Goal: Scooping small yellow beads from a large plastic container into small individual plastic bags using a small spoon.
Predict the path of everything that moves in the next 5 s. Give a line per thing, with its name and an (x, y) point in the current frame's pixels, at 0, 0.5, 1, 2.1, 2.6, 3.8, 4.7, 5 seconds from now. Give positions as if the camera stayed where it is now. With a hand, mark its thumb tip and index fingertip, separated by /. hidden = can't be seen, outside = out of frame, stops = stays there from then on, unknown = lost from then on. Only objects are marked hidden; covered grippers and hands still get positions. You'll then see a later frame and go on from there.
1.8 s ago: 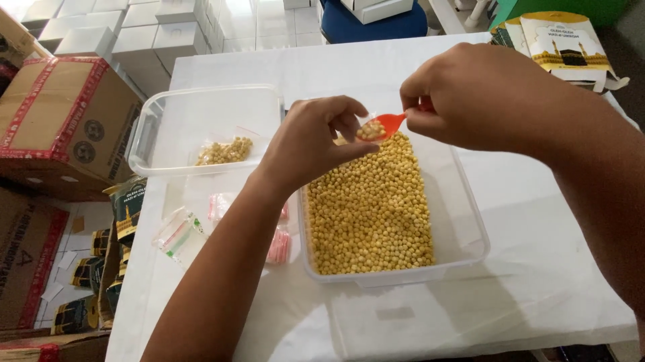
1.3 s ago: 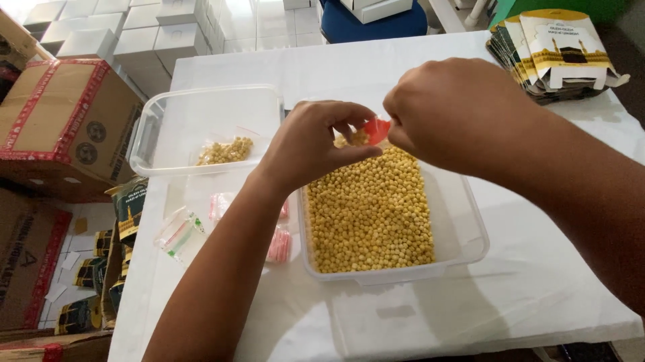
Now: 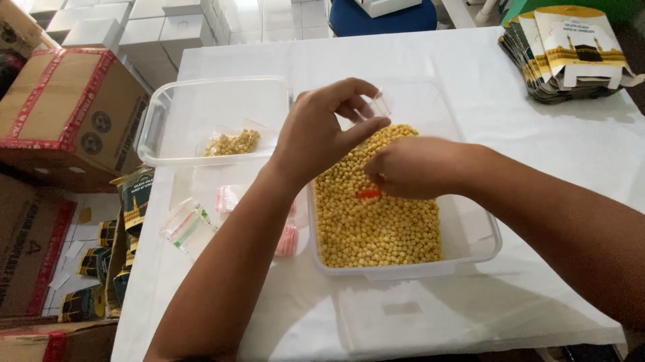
small orange plastic spoon: (375, 192) (398, 165) (451, 101) (433, 106) (397, 172) (455, 99) (436, 101) (442, 110)
small clear zip bag: (373, 111) (371, 115) (367, 123) (368, 126) (374, 115) (370, 128) (369, 130) (373, 125)
left hand: (386, 124)/(379, 94) (388, 122)/(379, 100) (389, 137)/(383, 108) (392, 142)/(383, 113) (386, 123)/(380, 103) (382, 137)/(387, 116) (388, 136)/(386, 115) (385, 129)/(371, 118)
right hand: (380, 179)/(383, 189) (413, 159)/(415, 168) (468, 98)/(472, 108) (462, 100)/(470, 110) (415, 168)/(418, 171) (475, 92)/(486, 102) (453, 95)/(471, 103) (456, 109)/(466, 113)

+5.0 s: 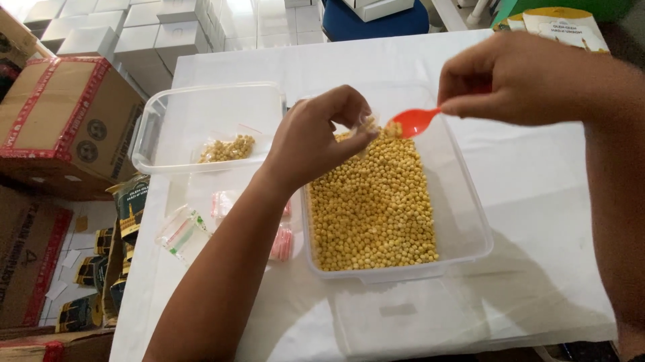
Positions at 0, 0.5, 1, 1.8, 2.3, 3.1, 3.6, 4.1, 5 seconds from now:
small orange plastic spoon: (433, 113) (379, 184) stops
small clear zip bag: (365, 129) (357, 125) (367, 126) (361, 121) (286, 75) hidden hidden hidden hidden
left hand: (377, 133)/(363, 122) (386, 146)/(360, 114) (362, 105)/(356, 113) (359, 102)/(352, 107) (274, 45)/(274, 50) (235, 137)/(240, 145) (252, 254)/(255, 234) (228, 212)/(229, 214) (368, 124)/(357, 79)
right hand: (447, 111)/(457, 115) (366, 125)/(371, 125) (381, 104)/(386, 109) (376, 103)/(378, 107) (366, 108)/(377, 111) (359, 132)/(375, 138) (357, 135)/(374, 140) (358, 136)/(375, 141) (366, 121)/(370, 118)

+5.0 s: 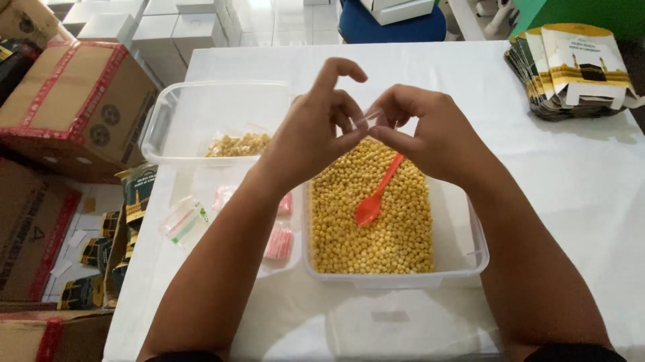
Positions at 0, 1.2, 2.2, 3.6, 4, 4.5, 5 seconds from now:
small orange plastic spoon: (380, 191) (380, 191) (380, 191) (360, 197) (356, 223) (420, 162) (440, 118)
small clear zip bag: (364, 125) (373, 136) (376, 131) (369, 122) (371, 123) (368, 135) (370, 146)
left hand: (369, 133)/(361, 88) (376, 122)/(361, 139) (388, 143)/(387, 111) (380, 138)/(375, 102) (379, 139)/(379, 102) (387, 151)/(381, 122) (392, 165)/(385, 134)
right hand: (368, 129)/(372, 126) (369, 139)/(378, 142) (378, 125)/(384, 132) (386, 190)/(391, 197) (359, 211)/(367, 220) (430, 156)/(446, 160) (459, 111)/(471, 116)

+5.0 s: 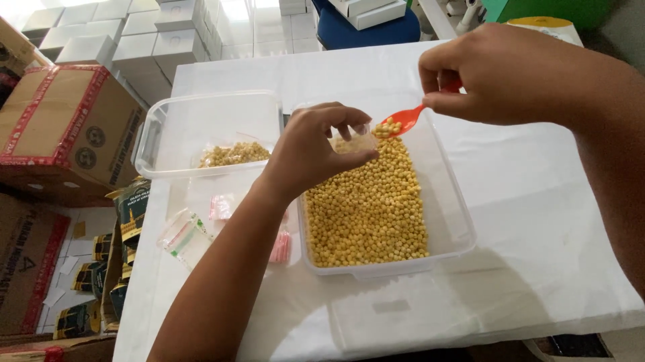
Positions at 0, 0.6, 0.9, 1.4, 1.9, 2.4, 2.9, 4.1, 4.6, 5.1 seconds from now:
small orange plastic spoon: (418, 110) (420, 109) (366, 221) (394, 162) (417, 110) (409, 107) (366, 206) (431, 116) (408, 103) (385, 181)
small clear zip bag: (356, 141) (352, 124) (349, 108) (346, 130) (354, 137) (354, 138) (349, 121) (347, 133) (351, 138) (354, 129)
left hand: (377, 157)/(368, 128) (371, 132)/(361, 108) (365, 116)/(354, 89) (372, 138)/(364, 114) (376, 150)/(368, 121) (378, 154)/(368, 124) (365, 113)/(348, 97) (372, 143)/(364, 116) (376, 148)/(367, 120) (366, 130)/(357, 109)
right hand: (434, 102)/(446, 106) (435, 98)/(451, 105) (374, 207)/(380, 212) (403, 158)/(414, 162) (429, 102)/(444, 110) (423, 93)/(440, 107) (372, 196)/(384, 204) (441, 111)/(466, 117) (423, 95)/(447, 106) (399, 168)/(409, 170)

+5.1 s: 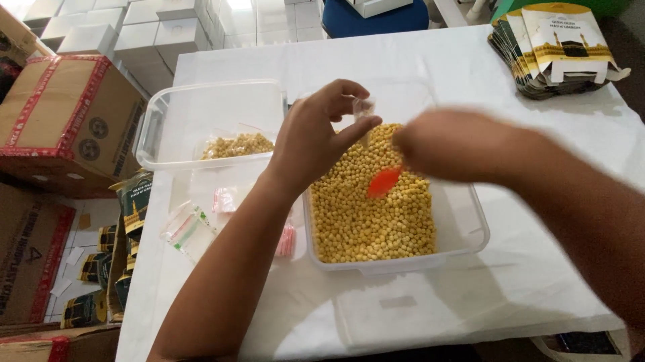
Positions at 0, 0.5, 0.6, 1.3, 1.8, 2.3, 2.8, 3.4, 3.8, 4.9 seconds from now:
small orange plastic spoon: (394, 174) (370, 165) stops
small clear zip bag: (364, 120) (353, 115) (355, 112) (369, 115) (371, 119) (375, 126) (366, 121) (239, 96) hidden hidden
left hand: (377, 121)/(367, 98) (379, 120)/(353, 100) (378, 113)/(354, 94) (358, 96)/(355, 101) (362, 98)/(357, 103) (369, 107)/(361, 114) (360, 99)/(353, 102) (249, 99)/(229, 64) (261, 125)/(247, 105) (242, 217)/(232, 212)
right hand: (410, 161)/(420, 163) (358, 153)/(365, 134) (360, 142)/(364, 129) (380, 96)/(387, 98) (379, 98)/(382, 101) (372, 107)/(379, 113) (383, 100)/(389, 106) (376, 93)/(387, 105) (372, 105)/(386, 113) (368, 113)/(385, 118)

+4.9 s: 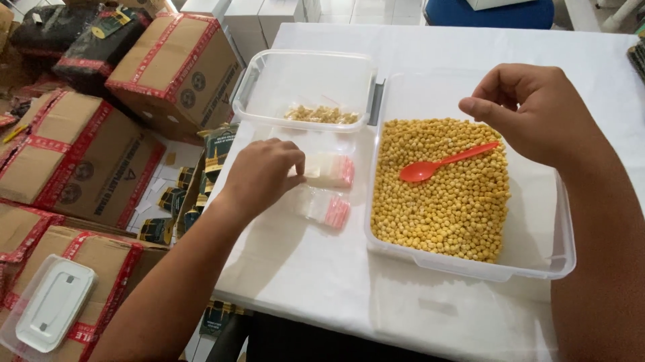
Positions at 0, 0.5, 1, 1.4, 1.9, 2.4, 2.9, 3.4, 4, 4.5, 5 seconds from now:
small clear zip bag: hidden (341, 115) (456, 108) (455, 109) (458, 99) (472, 110) (466, 104) (468, 110) (477, 104) stops
left hand: (306, 182)/(298, 175) (334, 121)/(321, 118) (446, 110)/(465, 82) (465, 114)/(468, 68) (456, 93)/(460, 64) (488, 100)/(466, 116) (470, 97)/(462, 107) (463, 108)/(459, 112) (486, 130)/(499, 73) (483, 121)/(490, 89) (487, 117)/(492, 93)
right hand: (463, 105)/(480, 114) (460, 106)/(477, 113) (494, 85)/(473, 113) (460, 116)/(467, 118) (469, 104)/(463, 111) (457, 110)/(467, 115) (458, 104)/(463, 112) (471, 106)/(484, 121) (485, 111)/(484, 120) (477, 107)/(496, 119) (490, 104)/(505, 117)

